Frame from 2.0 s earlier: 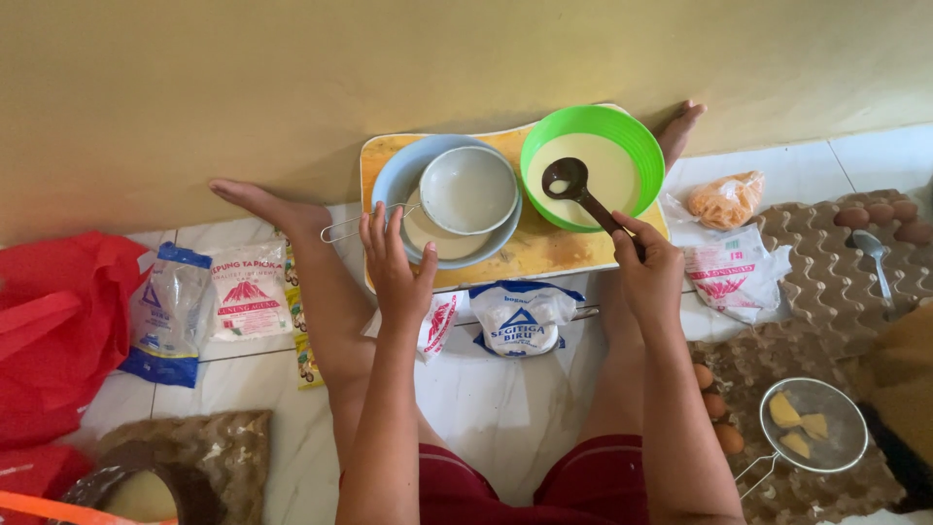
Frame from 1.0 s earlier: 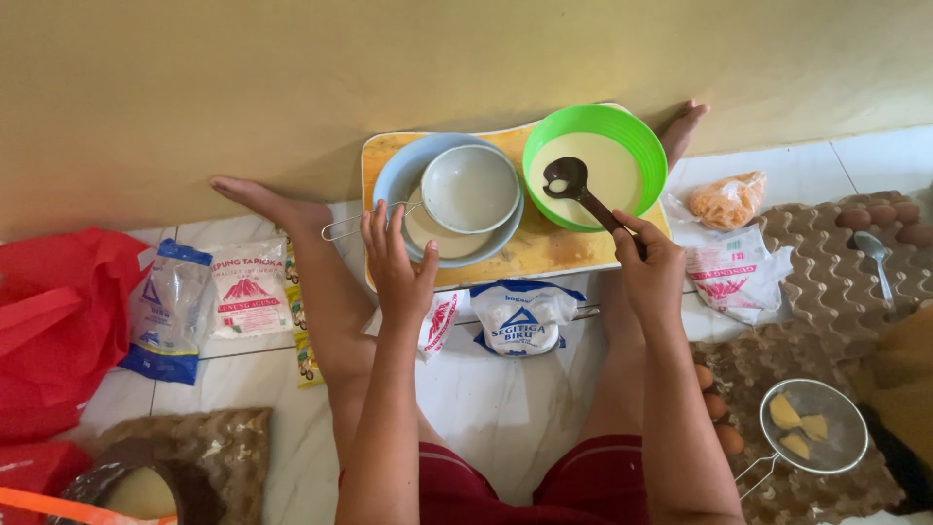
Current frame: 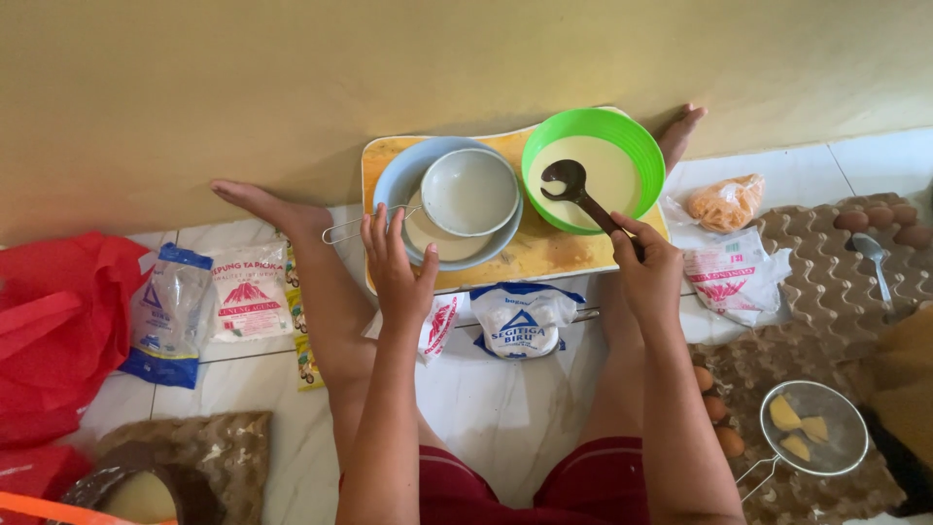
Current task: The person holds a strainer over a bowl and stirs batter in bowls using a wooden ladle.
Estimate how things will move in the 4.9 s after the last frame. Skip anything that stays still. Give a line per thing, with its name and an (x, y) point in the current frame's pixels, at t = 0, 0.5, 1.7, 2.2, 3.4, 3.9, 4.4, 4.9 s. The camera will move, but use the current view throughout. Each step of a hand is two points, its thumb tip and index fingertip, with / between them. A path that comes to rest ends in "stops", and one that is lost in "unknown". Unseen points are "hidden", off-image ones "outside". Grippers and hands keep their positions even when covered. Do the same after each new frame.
dark brown ladle: (586, 203) (587, 202) (578, 200) (576, 203) (499, 217) (504, 217) stops
right hand: (620, 237)/(616, 216) (618, 238)/(614, 217) (609, 232)/(605, 213) (621, 240)/(614, 219) (533, 262)/(526, 238) (536, 268)/(528, 250) (538, 256)/(531, 243) (540, 254)/(532, 237)

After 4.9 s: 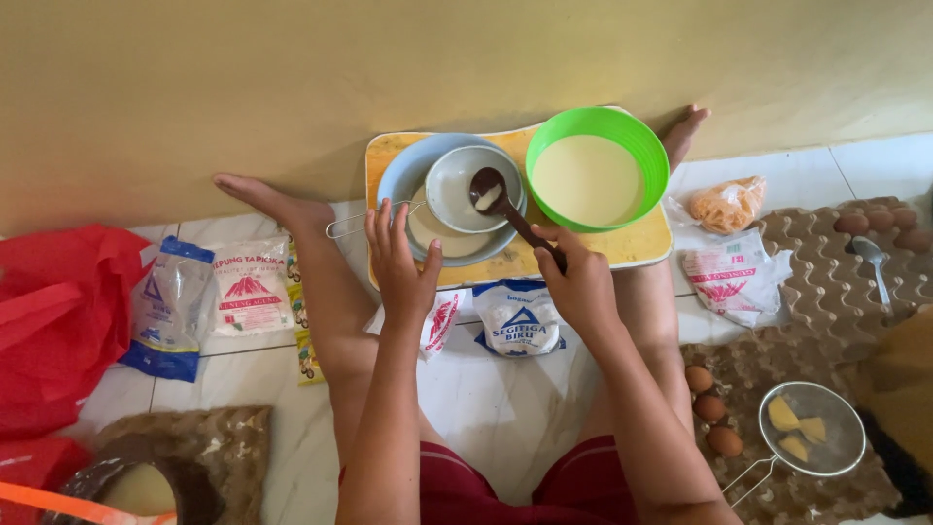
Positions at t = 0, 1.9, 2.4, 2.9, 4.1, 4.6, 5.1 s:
dark brown ladle: (510, 213) (588, 200) (617, 194) (615, 191) (576, 208) (564, 204) (558, 200)
right hand: (543, 253)/(535, 235) (615, 231)/(611, 215) (633, 230)/(631, 212) (625, 245)/(626, 226) (597, 259)/(597, 235) (584, 256)/(585, 232) (579, 251)/(579, 225)

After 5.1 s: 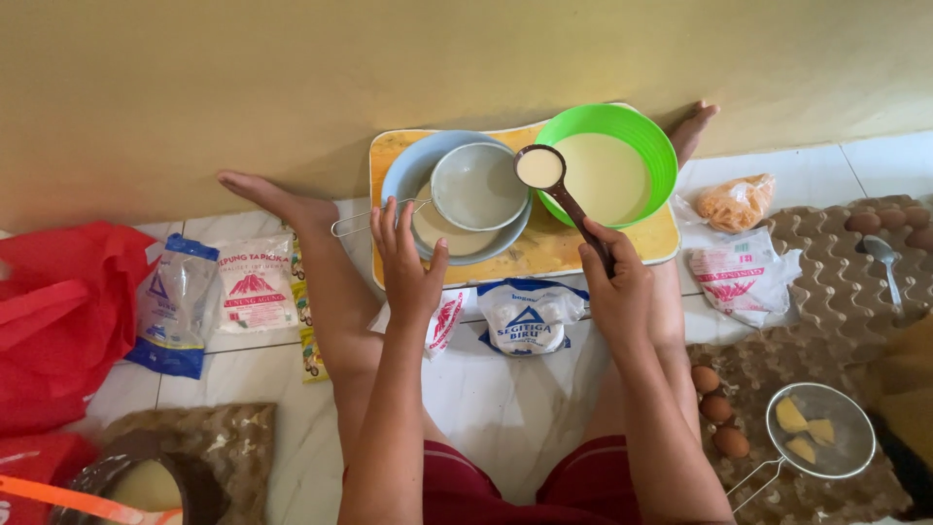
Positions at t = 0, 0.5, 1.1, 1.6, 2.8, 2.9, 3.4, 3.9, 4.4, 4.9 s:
dark brown ladle: (564, 198) (561, 196) (527, 215) (508, 219) (505, 213) (504, 213) (504, 215) stops
right hand: (585, 250)/(586, 223) (581, 248)/(583, 222) (551, 255)/(550, 231) (535, 264)/(532, 240) (523, 255)/(523, 244) (524, 251)/(523, 242) (524, 251)/(521, 243) (528, 254)/(526, 247) (526, 251)/(522, 242) (528, 256)/(524, 250)

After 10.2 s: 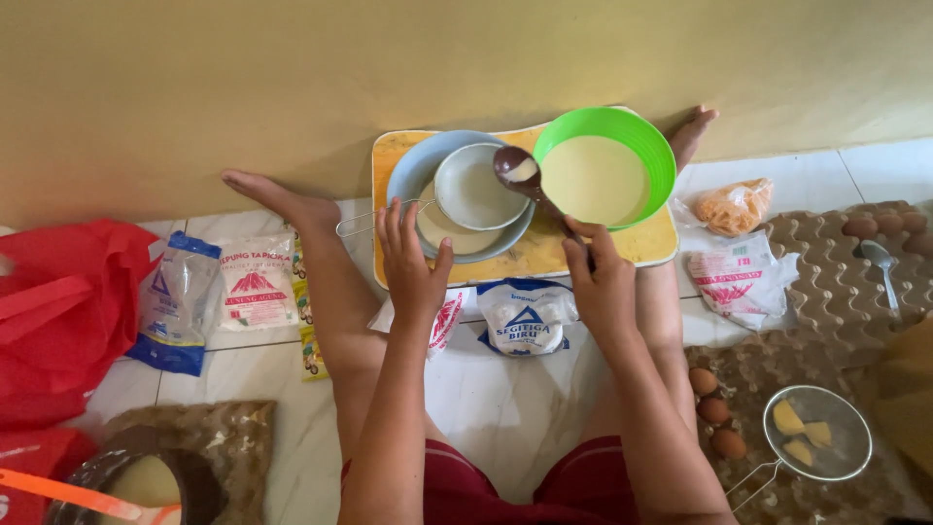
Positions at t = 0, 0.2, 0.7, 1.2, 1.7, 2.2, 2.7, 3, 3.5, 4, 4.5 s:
dark brown ladle: (541, 198) (584, 196) (587, 202) (586, 200) (581, 201) (578, 205) (557, 210) (526, 225) (522, 215) stops
right hand: (571, 247)/(569, 228) (603, 240)/(607, 221) (602, 234)/(607, 217) (609, 235)/(614, 215) (603, 239)/(609, 218) (601, 247)/(606, 228) (580, 253)/(583, 232) (552, 262)/(554, 239) (543, 263)/(543, 242) stops

